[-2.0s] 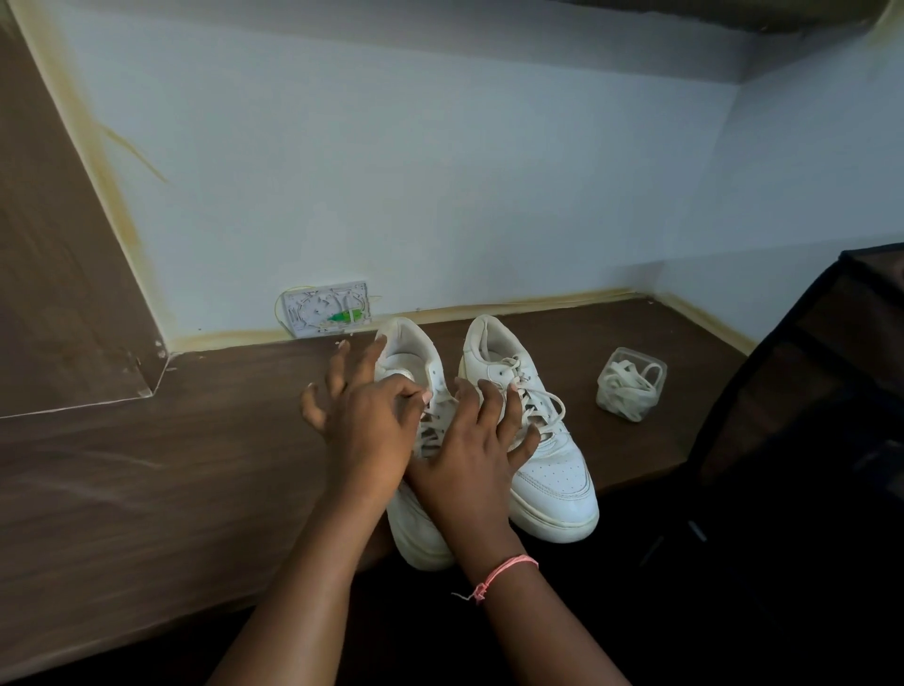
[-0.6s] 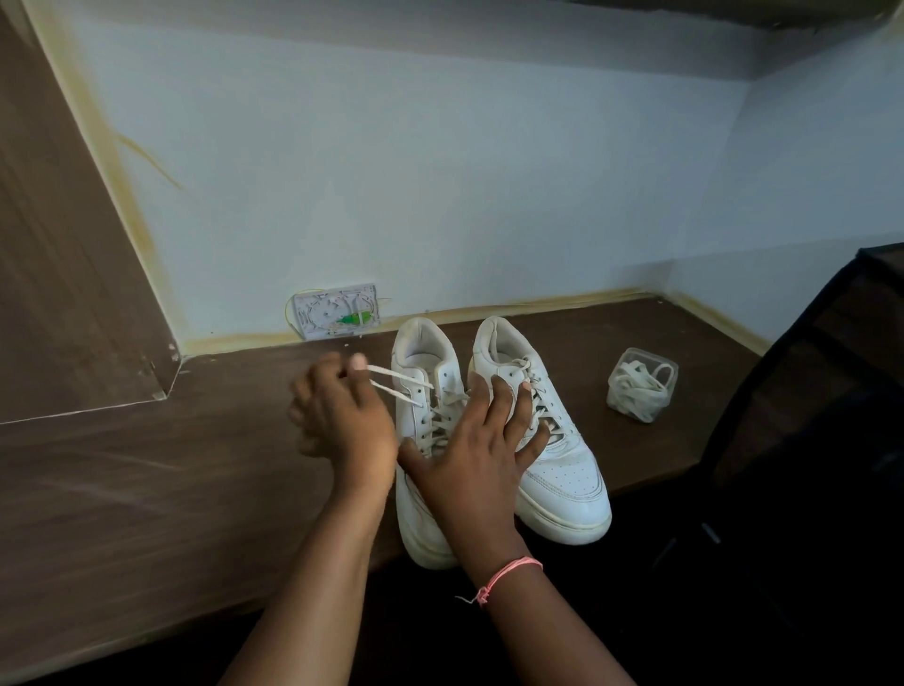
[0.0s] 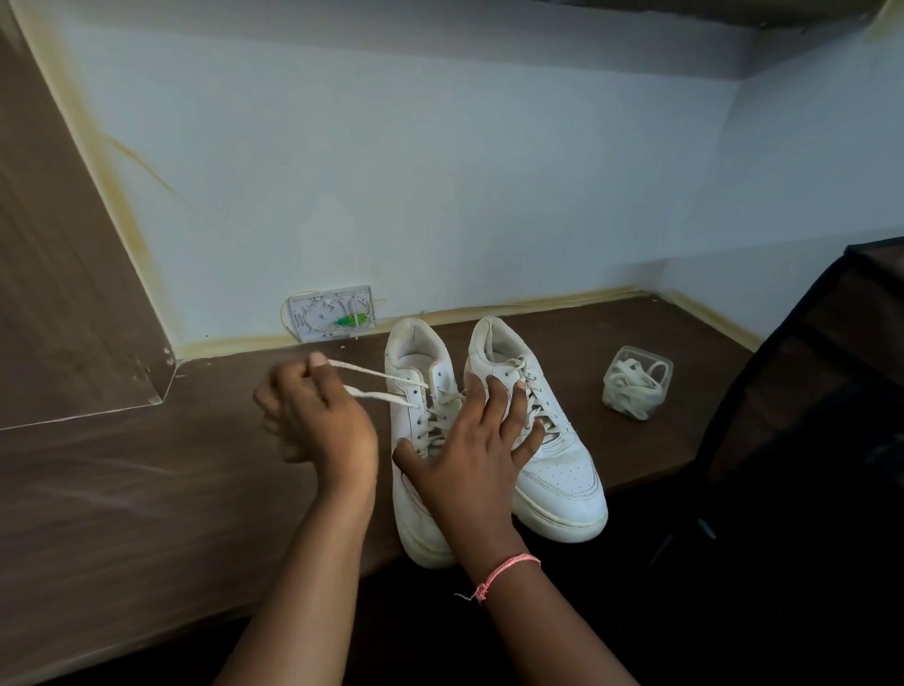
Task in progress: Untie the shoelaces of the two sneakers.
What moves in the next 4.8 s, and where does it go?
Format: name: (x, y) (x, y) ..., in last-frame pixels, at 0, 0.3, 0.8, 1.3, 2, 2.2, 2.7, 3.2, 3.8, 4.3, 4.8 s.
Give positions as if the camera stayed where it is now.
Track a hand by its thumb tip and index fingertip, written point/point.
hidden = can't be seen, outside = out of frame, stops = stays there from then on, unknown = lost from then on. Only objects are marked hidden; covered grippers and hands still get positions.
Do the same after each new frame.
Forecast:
white shoelace: (373, 383) (422, 392) (363, 404) (422, 396) (383, 384) (382, 384) (363, 404) (410, 421) (424, 420) (432, 404) (434, 407)
left hand: (317, 357)/(319, 368) (406, 385)/(396, 379) (277, 376)/(281, 387) (394, 378)/(393, 380) (342, 369)/(358, 381) (340, 370)/(360, 381) (336, 377)/(360, 379) (362, 387)/(369, 374) (422, 383)/(411, 372) (395, 379)/(399, 371) (396, 376)/(400, 369)
right hand: (399, 437)/(473, 371) (395, 430)/(474, 369) (399, 433)/(473, 371) (394, 434)/(460, 395) (396, 434)/(455, 371) (396, 435)/(451, 378) (401, 434)/(434, 392) (441, 404)/(456, 388) (436, 417)/(437, 412) (462, 389)/(470, 379) (480, 375)/(489, 362)

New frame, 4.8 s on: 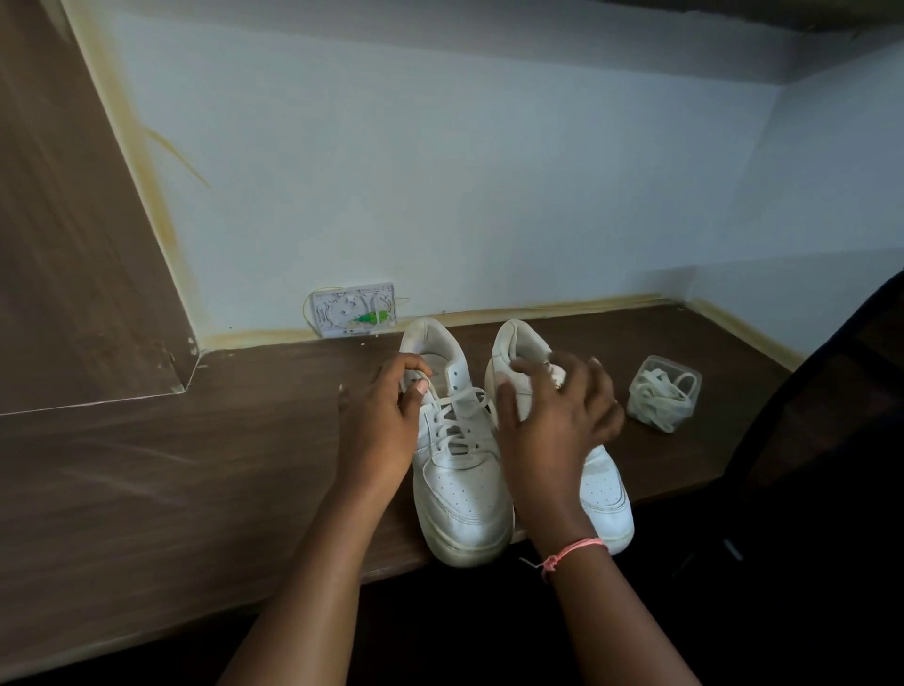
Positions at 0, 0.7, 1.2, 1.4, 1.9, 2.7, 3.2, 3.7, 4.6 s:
white shoelace: (458, 410) (459, 409) (475, 397) (469, 401) (476, 418) (465, 427) (448, 411) stops
left hand: (420, 376)/(425, 369) (420, 372)/(424, 365) (421, 372)/(427, 364) (421, 373)/(426, 366) (452, 380)/(448, 363) (468, 400)/(458, 416) (434, 373)/(417, 389) (432, 359)/(411, 376) (475, 408)/(440, 419)
right hand: (507, 379)/(516, 367) (505, 395)/(512, 391) (541, 388)/(544, 383) (511, 389)/(528, 368) (548, 397)/(566, 368) (435, 436)/(498, 379) (427, 433)/(507, 378) (426, 435)/(505, 377) (464, 426)/(500, 379)

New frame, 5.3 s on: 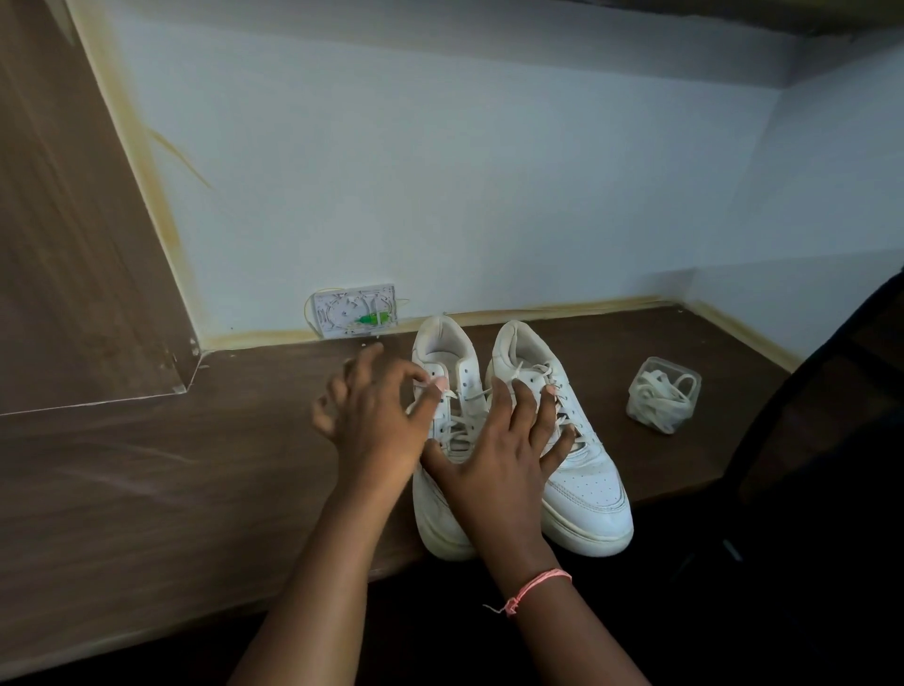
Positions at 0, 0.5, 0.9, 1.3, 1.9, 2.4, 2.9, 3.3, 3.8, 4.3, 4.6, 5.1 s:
white shoelace: (451, 405) (399, 410) (450, 411) (439, 394) (446, 432) (455, 424) (456, 423) (459, 420) (462, 416) (479, 404) (463, 421) (474, 424)
left hand: (437, 380)/(423, 378) (323, 366)/(318, 378) (428, 381)/(424, 389) (399, 369)/(402, 381) (431, 388)/(444, 345) (427, 376)/(421, 357) (426, 377)/(416, 358) (427, 377)/(417, 357) (429, 377)/(419, 359) (430, 377)/(418, 358) (432, 377)/(420, 358) (448, 385)/(447, 368)
right hand: (423, 432)/(500, 375) (428, 436)/(504, 375) (426, 434)/(495, 392) (427, 440)/(475, 398) (465, 430)/(464, 417) (475, 421)/(472, 409) (477, 410)/(479, 409) (482, 408)/(485, 403) (500, 397)/(503, 395) (554, 380)/(560, 379) (470, 412)/(480, 396) (511, 404)/(542, 358)

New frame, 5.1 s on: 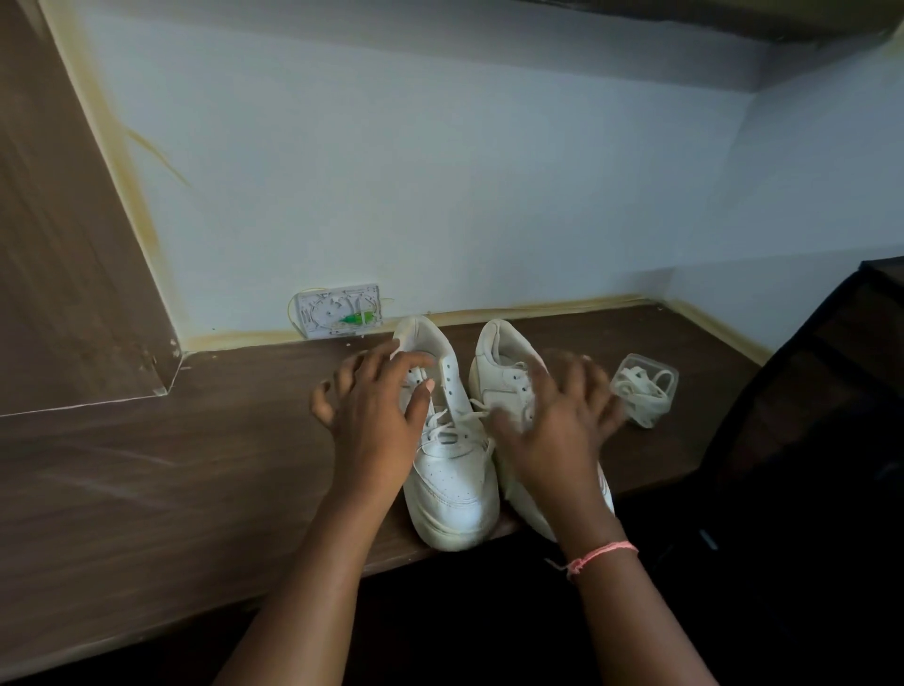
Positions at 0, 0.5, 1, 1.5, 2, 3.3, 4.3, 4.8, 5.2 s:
white shoelace: (458, 421) (454, 428) (456, 426) (454, 430) (439, 423) (385, 391) (402, 434) (420, 404) (367, 455)
left hand: (431, 383)/(430, 366) (445, 410)/(442, 416) (463, 403)/(436, 412) (458, 377)/(424, 397) (397, 347)/(378, 360) (306, 359)/(316, 358) (374, 349)/(361, 366) (391, 369)/(392, 385) (299, 357)/(289, 368)
right hand: (494, 401)/(523, 355) (420, 445)/(480, 378) (410, 448)/(491, 372) (415, 444)/(493, 372) (410, 443)/(493, 369) (413, 450)/(492, 370) (414, 449)/(481, 384) (412, 449)/(469, 397) (413, 447)/(476, 396)

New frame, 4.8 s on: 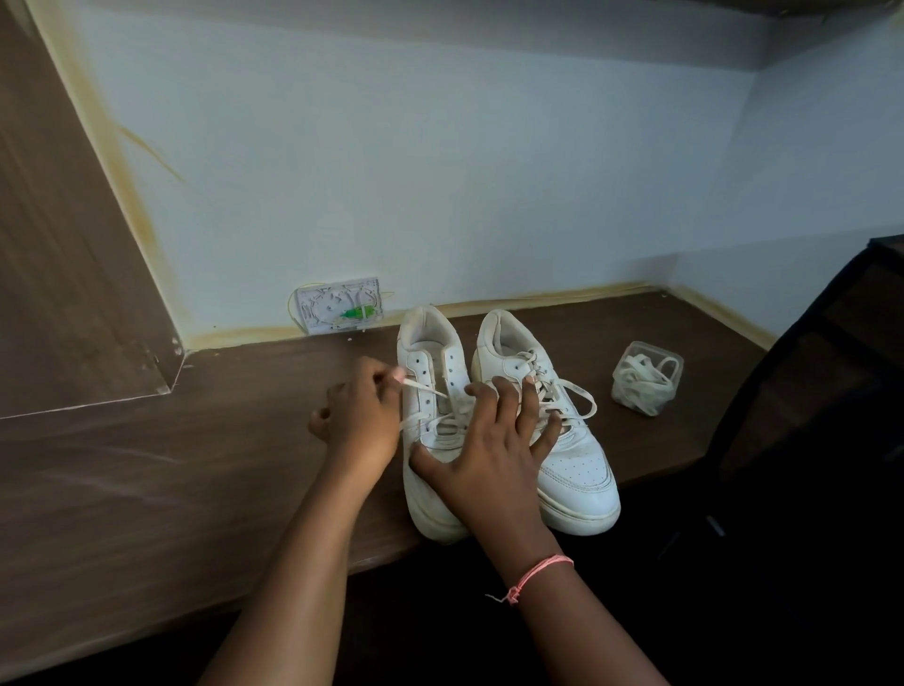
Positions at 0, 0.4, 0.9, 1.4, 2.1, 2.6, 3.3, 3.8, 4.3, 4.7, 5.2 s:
white shoelace: (421, 396) (370, 448) (432, 428) (452, 426) (450, 422) (428, 407) (417, 412) (388, 402) (438, 415) (392, 394) (418, 405)
left hand: (392, 362)/(393, 378) (299, 352)/(289, 363) (416, 391)/(409, 354) (456, 409)/(450, 409) (445, 388)/(433, 386) (385, 336)/(375, 347) (369, 340)/(361, 361) (325, 346)/(332, 362) (431, 390)/(421, 394) (332, 369)/(348, 381) (407, 367)/(390, 369)
right hand: (414, 441)/(471, 388) (415, 439)/(477, 387) (451, 430)/(449, 418) (418, 449)/(479, 373) (406, 450)/(495, 362) (404, 458)/(495, 359) (405, 457)/(496, 359) (406, 458)/(496, 361) (403, 454)/(497, 364) (405, 457)/(492, 370) (411, 457)/(489, 386)

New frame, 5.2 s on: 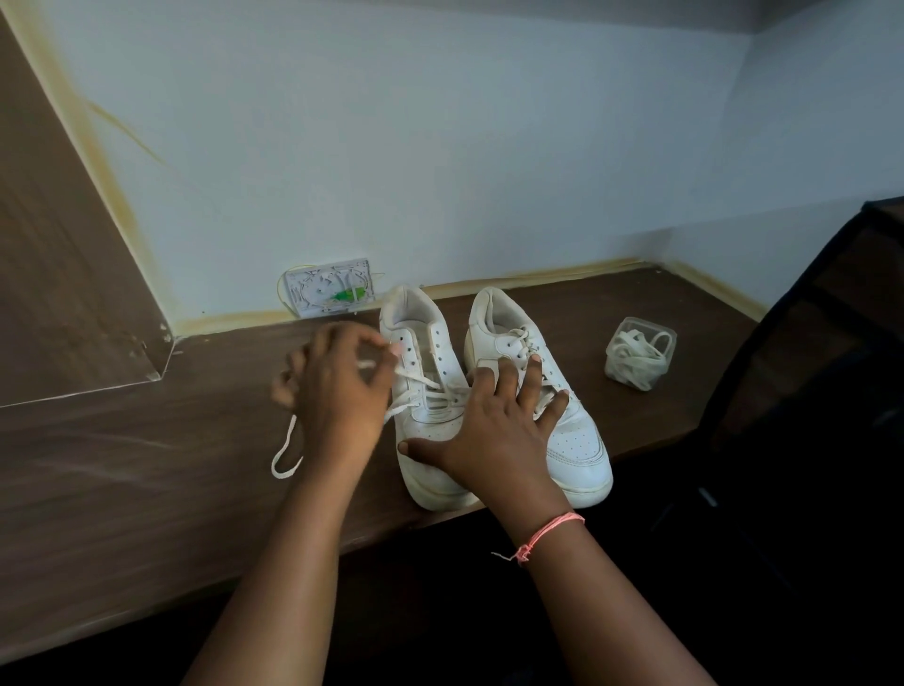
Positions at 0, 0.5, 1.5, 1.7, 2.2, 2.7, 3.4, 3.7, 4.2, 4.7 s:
white shoelace: (410, 385) (421, 382) (385, 423) (299, 447) (299, 451) (435, 386) (439, 390) (448, 380) (449, 395) (442, 384)
left hand: (397, 346)/(380, 348) (393, 349)/(393, 353) (350, 356)/(338, 324) (398, 366)/(412, 321) (404, 361)/(411, 333) stops
right hand: (403, 436)/(480, 364) (401, 435)/(478, 365) (439, 403)/(440, 383) (443, 408)/(443, 402) (500, 367)/(499, 365) (478, 363)/(480, 364) (481, 363)/(498, 349) (518, 360)/(520, 357) (509, 371)/(510, 365) (484, 377)/(488, 368)

